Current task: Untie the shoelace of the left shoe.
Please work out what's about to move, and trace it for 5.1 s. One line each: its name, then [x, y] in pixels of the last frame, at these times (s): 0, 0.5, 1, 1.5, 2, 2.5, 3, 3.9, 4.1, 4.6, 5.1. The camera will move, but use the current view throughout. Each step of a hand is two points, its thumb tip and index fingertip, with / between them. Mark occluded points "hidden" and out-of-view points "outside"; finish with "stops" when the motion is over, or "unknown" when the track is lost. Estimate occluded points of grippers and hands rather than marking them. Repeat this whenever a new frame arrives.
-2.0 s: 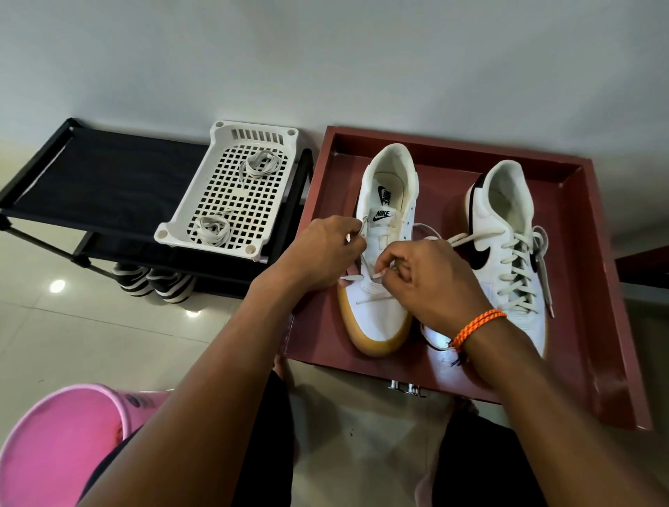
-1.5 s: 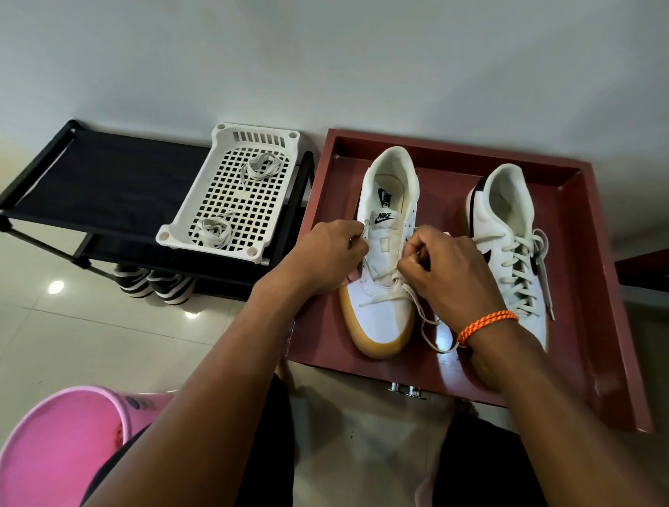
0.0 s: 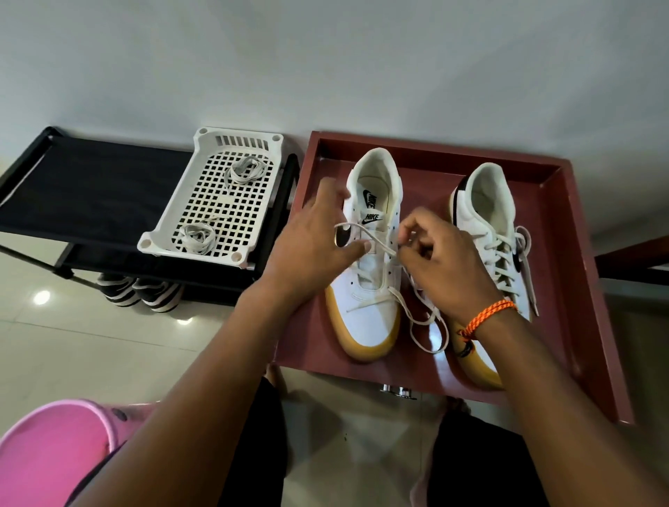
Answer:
white shoelace: [391, 261] [390, 272] [375, 241] [371, 258] [374, 262] [375, 263] [375, 267] [376, 267] [375, 261] [373, 261] [368, 252]
left hand: [368, 242]/[350, 209] [377, 277]/[374, 276] [352, 243]/[349, 247] [368, 259]/[367, 260] [374, 273]/[374, 272] [372, 275]/[379, 276] [358, 263]/[378, 265] [369, 247]/[369, 252] [358, 245]/[370, 254] [368, 244]/[365, 248] [338, 230]/[346, 233]
right hand: [402, 247]/[399, 245] [376, 294]/[376, 263] [373, 294]/[385, 268] [372, 289]/[383, 262] [368, 295]/[383, 268] [374, 299]/[387, 269] [380, 299]/[390, 270] [387, 274]/[386, 272] [389, 273]/[387, 273] [390, 262]/[385, 270] [392, 266]/[391, 274]

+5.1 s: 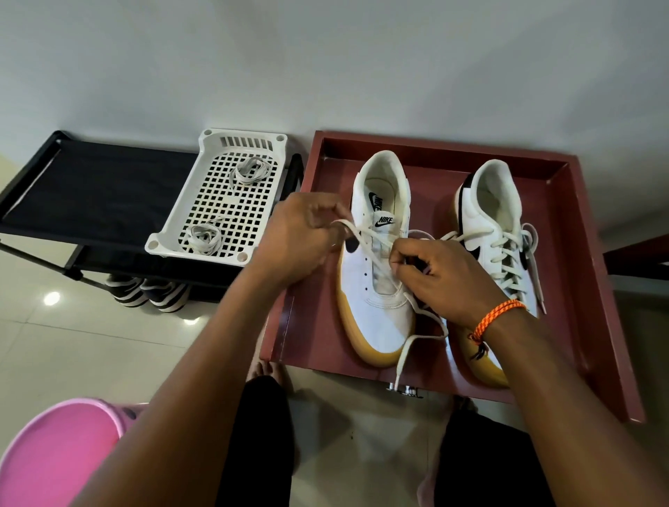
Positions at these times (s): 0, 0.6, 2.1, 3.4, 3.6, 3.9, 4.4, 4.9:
white shoelace: [374, 251] [383, 262] [383, 261] [380, 266] [373, 244] [379, 254] [383, 255] [383, 239]
left hand: [343, 229]/[351, 232] [387, 272]/[389, 282] [358, 246]/[380, 239] [383, 272]/[383, 270] [353, 234]/[355, 235] [387, 279]/[383, 277] [373, 249]/[365, 248] [377, 235]/[370, 232]

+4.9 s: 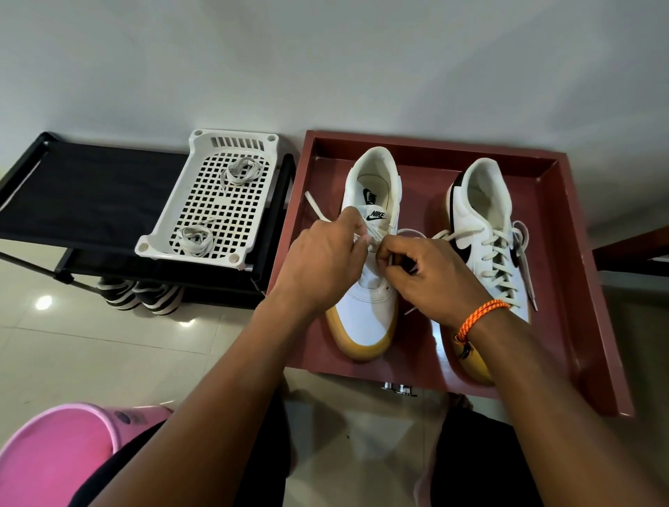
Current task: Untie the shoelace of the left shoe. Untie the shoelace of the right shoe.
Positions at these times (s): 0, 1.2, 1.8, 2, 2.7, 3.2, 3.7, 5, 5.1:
white shoelace: [374, 238] [383, 244] [390, 209] [410, 207] [369, 234] [322, 253] [126, 309] hidden hidden
left hand: [368, 234]/[361, 232] [365, 238]/[367, 230] [386, 210]/[387, 214] [371, 213]/[395, 214] [359, 211]/[364, 203] [309, 213]/[319, 209] [115, 279]/[126, 286] outside/[2, 432] [17, 413]/[33, 397]
right hand: [387, 263]/[382, 269] [411, 228]/[397, 216] [396, 213]/[387, 212] [455, 186]/[452, 194] [379, 231]/[369, 239] [335, 266]/[345, 273] [114, 296]/[114, 296] [49, 409]/[48, 408] [63, 382]/[56, 383]

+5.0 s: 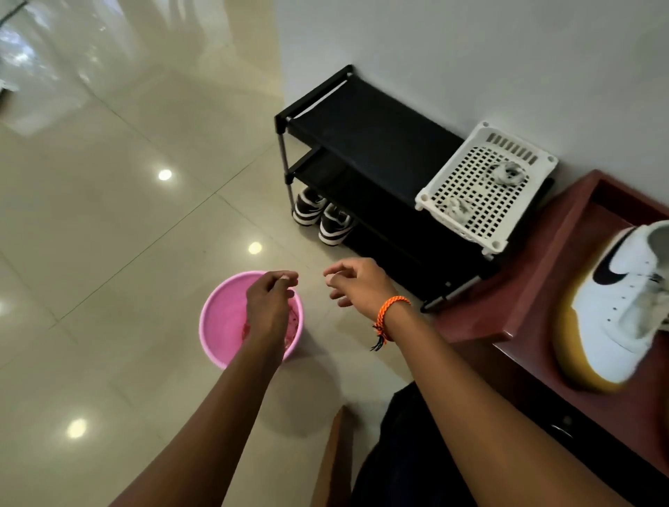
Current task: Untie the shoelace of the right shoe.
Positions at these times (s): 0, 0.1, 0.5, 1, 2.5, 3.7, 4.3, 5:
left hand: [285, 279]/[296, 275] [324, 270]/[340, 266] [533, 271]/[551, 274] [665, 289]/outside outside outside outside outside
right hand: [332, 278]/[327, 277] [365, 267]/[357, 265] [564, 276]/[554, 279] outside outside outside outside outside

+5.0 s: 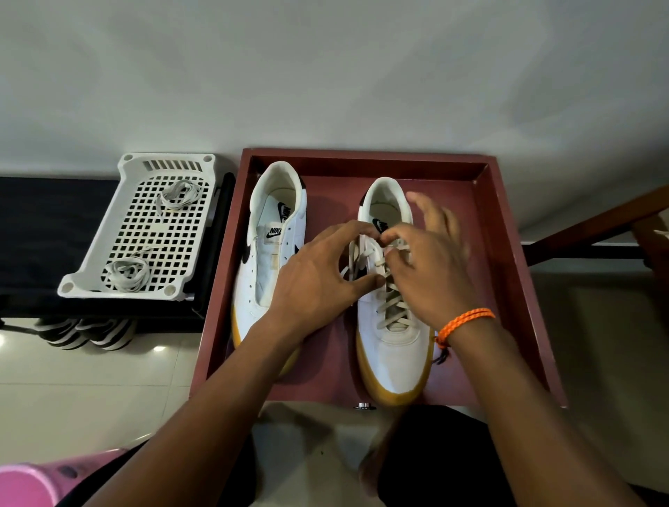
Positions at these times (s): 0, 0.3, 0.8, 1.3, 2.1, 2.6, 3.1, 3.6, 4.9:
white shoelace: [391, 280] [393, 279] [390, 281] [397, 268] [396, 270] [392, 282] [397, 274] [401, 280] [406, 288]
left hand: [387, 277]/[376, 231] [387, 278]/[378, 231] [385, 278]/[378, 234] [386, 278]/[376, 231] [388, 278]/[377, 233] [385, 279]/[377, 234] [386, 277]/[377, 232] [388, 280]/[379, 234] [402, 248]/[397, 249]
right hand: [391, 251]/[379, 247] [392, 250]/[382, 255] [394, 247]/[380, 239] [433, 215]/[424, 228] [423, 219]/[416, 237] [394, 243]/[387, 254] [437, 207]/[441, 213] [433, 219]/[441, 220] [424, 257]/[421, 240]

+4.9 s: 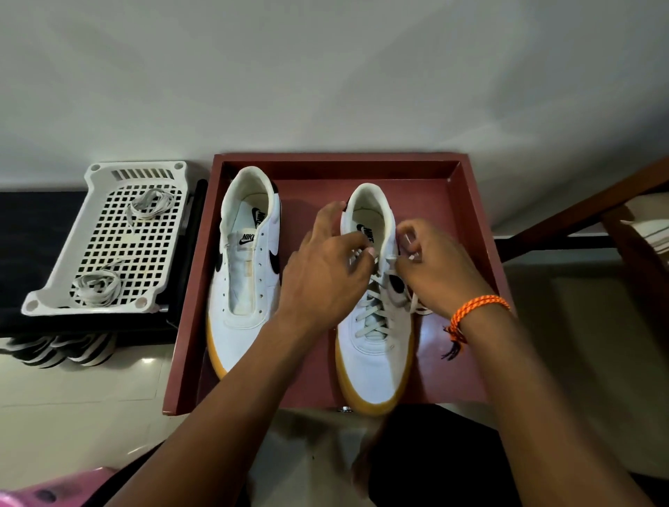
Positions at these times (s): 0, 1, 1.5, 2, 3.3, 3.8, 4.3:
white shoelace: [378, 290] [374, 292] [365, 280] [365, 280] [364, 281] [362, 279] [358, 291]
left hand: [373, 249]/[370, 251] [383, 248]/[377, 251] [335, 225]/[342, 218] [327, 214]/[332, 218] [356, 231]/[361, 228] [335, 210]/[349, 230] [302, 210]/[314, 218]
right hand: [397, 257]/[394, 240] [366, 278]/[368, 231] [365, 278]/[373, 233] [365, 278]/[373, 238] [364, 277]/[370, 238] [362, 278]/[370, 236] [361, 280]/[370, 242]

